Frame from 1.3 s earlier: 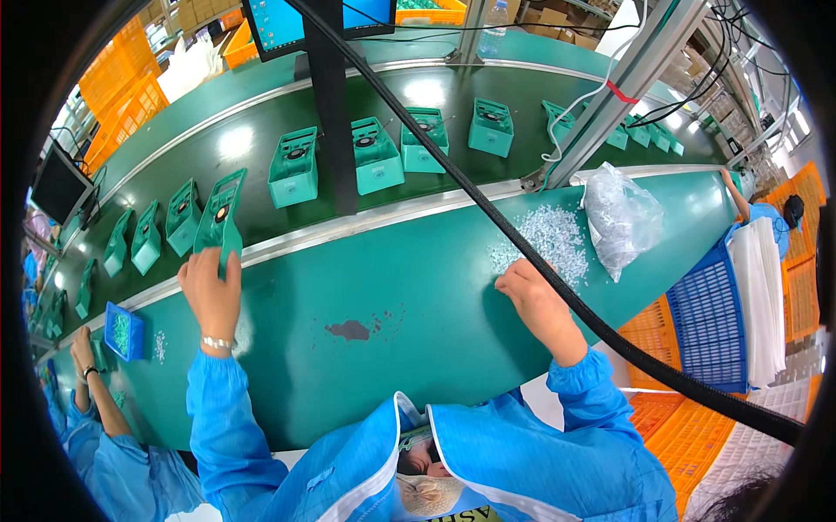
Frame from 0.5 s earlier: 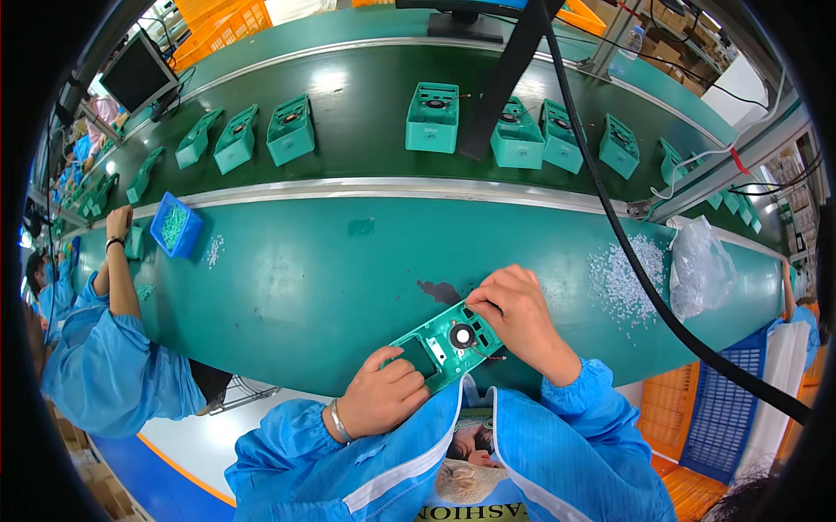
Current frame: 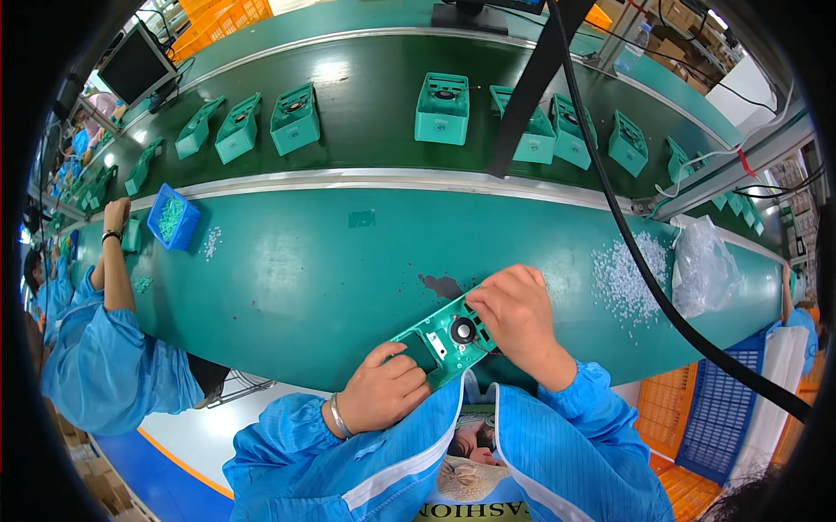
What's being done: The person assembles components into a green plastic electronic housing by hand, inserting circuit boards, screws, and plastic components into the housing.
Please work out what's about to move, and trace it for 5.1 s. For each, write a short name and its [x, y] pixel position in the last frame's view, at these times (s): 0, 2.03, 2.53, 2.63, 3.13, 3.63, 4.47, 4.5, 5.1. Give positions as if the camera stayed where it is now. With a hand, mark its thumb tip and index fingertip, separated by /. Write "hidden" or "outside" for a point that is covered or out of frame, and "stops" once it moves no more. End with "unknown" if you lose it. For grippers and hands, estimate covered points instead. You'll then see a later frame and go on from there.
green plastic housing: [444, 341] hidden [442, 333] [440, 330] [427, 330] [418, 334] [409, 313] [406, 300] [440, 90]
right hand: [475, 303]/[474, 299] [553, 273]/[555, 269] [538, 290]/[536, 285] [505, 322]/[502, 314] [462, 357]/[455, 351] [465, 358]/[452, 352] [457, 346]/[454, 337] [463, 345]/[460, 336] [571, 364]/[577, 352]

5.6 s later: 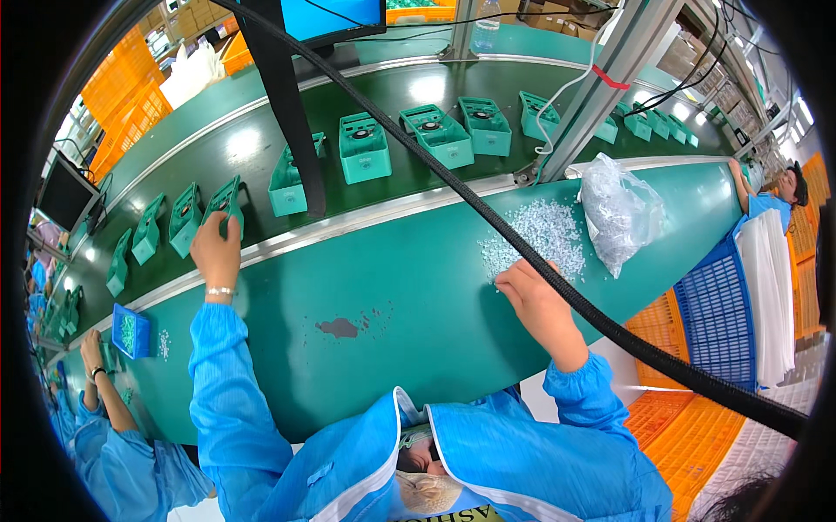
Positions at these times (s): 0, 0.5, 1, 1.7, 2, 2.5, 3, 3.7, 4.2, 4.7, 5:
green plastic housing: [225, 209] [312, 321] [352, 364] [343, 369] [358, 361] [360, 361] [359, 360] [332, 362] [326, 363] [320, 366] [312, 353]
left hand: [234, 218]/[225, 216] [318, 385]/[313, 381] [361, 419]/[356, 419] [350, 427]/[348, 424] [348, 426]/[344, 423] [349, 428]/[345, 423] [347, 427]/[343, 424] [343, 413]/[332, 411] [338, 411]/[324, 414] [335, 413]/[322, 414] [330, 406]/[320, 407]
right hand: [502, 288]/[504, 285] [497, 289]/[493, 285] [378, 329]/[376, 324] [358, 351]/[360, 338] [409, 327]/[396, 306] [500, 296]/[501, 291] [502, 300]/[503, 294] [375, 368]/[371, 363] [373, 377]/[366, 373] [362, 376]/[360, 370] [360, 370]/[353, 364]

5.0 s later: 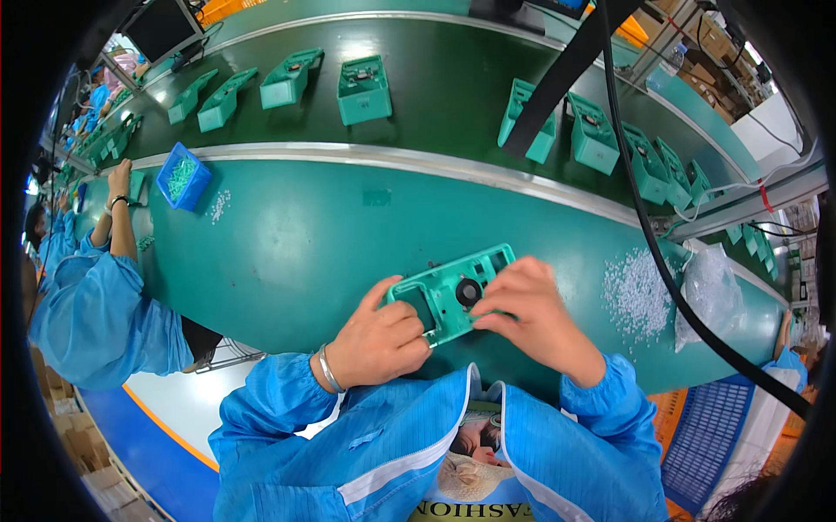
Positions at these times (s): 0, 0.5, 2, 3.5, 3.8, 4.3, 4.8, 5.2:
green plastic housing: [452, 296] [442, 95] [454, 99] stops
green plastic housing: [363, 89] [363, 89] [310, 216] [411, 326] [408, 319] [421, 318] [419, 318] [403, 293]
left hand: [421, 352]/[412, 350] [440, 135]/[427, 131] [308, 282]/[300, 281] [392, 381]/[398, 377] [384, 379]/[384, 380] [381, 379]/[383, 377] [380, 381]/[382, 379] [362, 341]/[362, 335]
right hand: [478, 330]/[477, 322] [616, 290]/[620, 289] [594, 288]/[596, 288] [441, 289]/[436, 281] [434, 311]/[430, 292] [586, 290]/[589, 287] [584, 285]/[585, 284] [478, 316]/[481, 310]

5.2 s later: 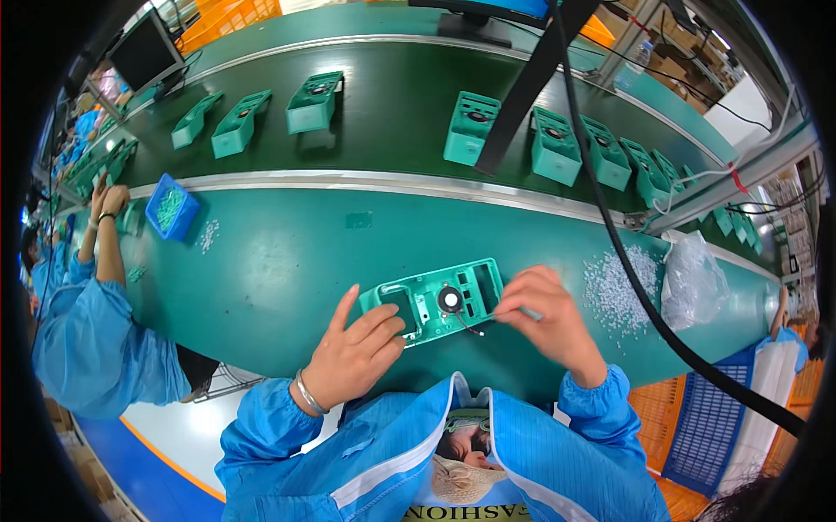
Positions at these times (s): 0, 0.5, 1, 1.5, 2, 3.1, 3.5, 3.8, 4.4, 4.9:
green plastic housing: [434, 303] [423, 305] [418, 307] [398, 276] [398, 98] [404, 110] stops
green plastic housing: [315, 102] [315, 102] [315, 102] [315, 102] [315, 102] [347, 225] [401, 344] [399, 344] [397, 334] [408, 336]
left hand: [391, 352]/[392, 346] [389, 351]/[390, 345] [387, 353]/[390, 346] [379, 336]/[381, 328] [396, 126]/[391, 117] [333, 307]/[322, 309] [382, 402]/[391, 391] [382, 402]/[390, 392] [372, 404]/[377, 392] [372, 404]/[377, 391]
right hand: [498, 319]/[501, 312] [456, 332]/[454, 326] [453, 327]/[452, 323] [467, 309]/[467, 299] [572, 302]/[576, 294] [564, 269]/[568, 267] [430, 305]/[431, 303] [425, 303]/[429, 303] [418, 332]/[415, 305] [575, 268]/[577, 265]

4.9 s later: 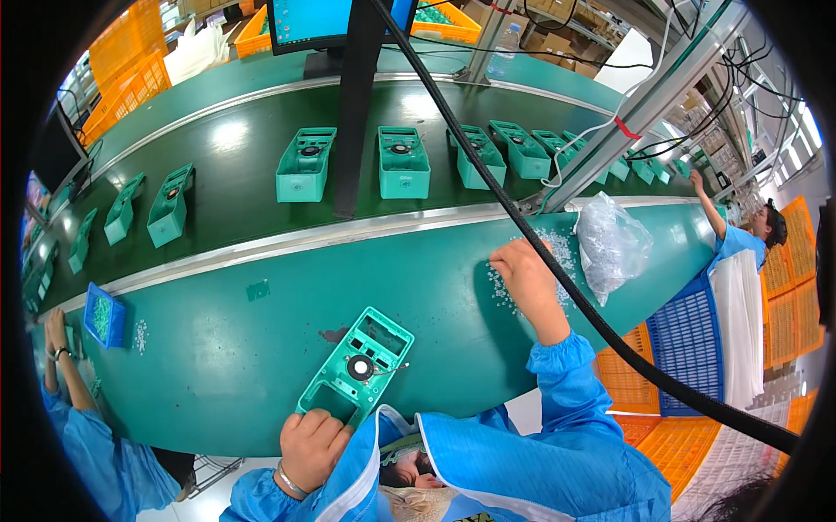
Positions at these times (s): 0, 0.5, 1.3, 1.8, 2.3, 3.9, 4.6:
green plastic housing: [355, 372] [348, 371] [311, 365] [305, 369] [298, 370] [248, 186] [248, 186]
green plastic housing: [170, 205] [170, 205] [170, 205] [170, 205] [170, 205] [177, 209] [319, 382]
left hand: [348, 442]/[347, 429] [343, 440]/[341, 431] [320, 415]/[315, 410] [316, 415]/[310, 413] [314, 416]/[309, 412] [175, 232]/[171, 241] [331, 442]/[335, 425]
right hand: [493, 265]/[494, 261] [484, 265]/[485, 263] [368, 374]/[360, 371] [371, 378]/[356, 375] [353, 378]/[349, 375] [480, 269]/[481, 267] [426, 301]/[427, 298]

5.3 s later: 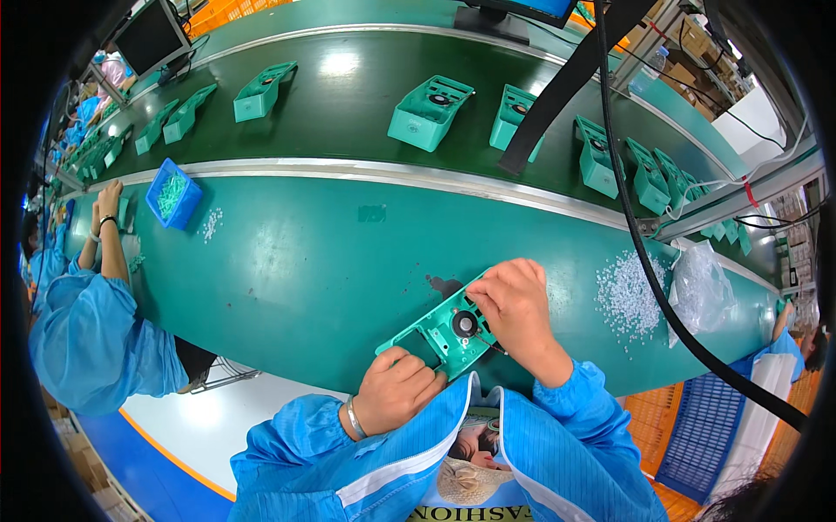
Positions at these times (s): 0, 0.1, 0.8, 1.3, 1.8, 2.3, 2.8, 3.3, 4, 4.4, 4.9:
green plastic housing: [447, 335] [447, 336] [438, 328] [448, 328] [446, 329] [435, 320] [431, 319] [432, 317] [416, 293] [337, 110] [353, 97]
green plastic housing: [264, 91] [264, 91] [264, 91] [264, 91] [264, 91] [264, 91] [264, 91] [264, 91] [264, 91] [264, 91] [300, 79]
left hand: [430, 386]/[441, 376] [430, 387]/[440, 378] [417, 386]/[427, 375] [417, 388]/[427, 375] [419, 387]/[427, 375] [410, 367]/[406, 359] [410, 368]/[405, 361] [407, 365]/[405, 360] [391, 341]/[384, 340] [337, 132]/[326, 142] [285, 85]/[274, 75]
right hand: [472, 294]/[475, 291] [475, 297]/[472, 292] [466, 319]/[459, 298] [606, 264]/[608, 260] [606, 261]/[607, 260] [484, 332]/[483, 329] [466, 347]/[458, 339] [463, 357]/[462, 348] [460, 339]/[458, 324] [548, 320]/[553, 308] [585, 273]/[588, 271]

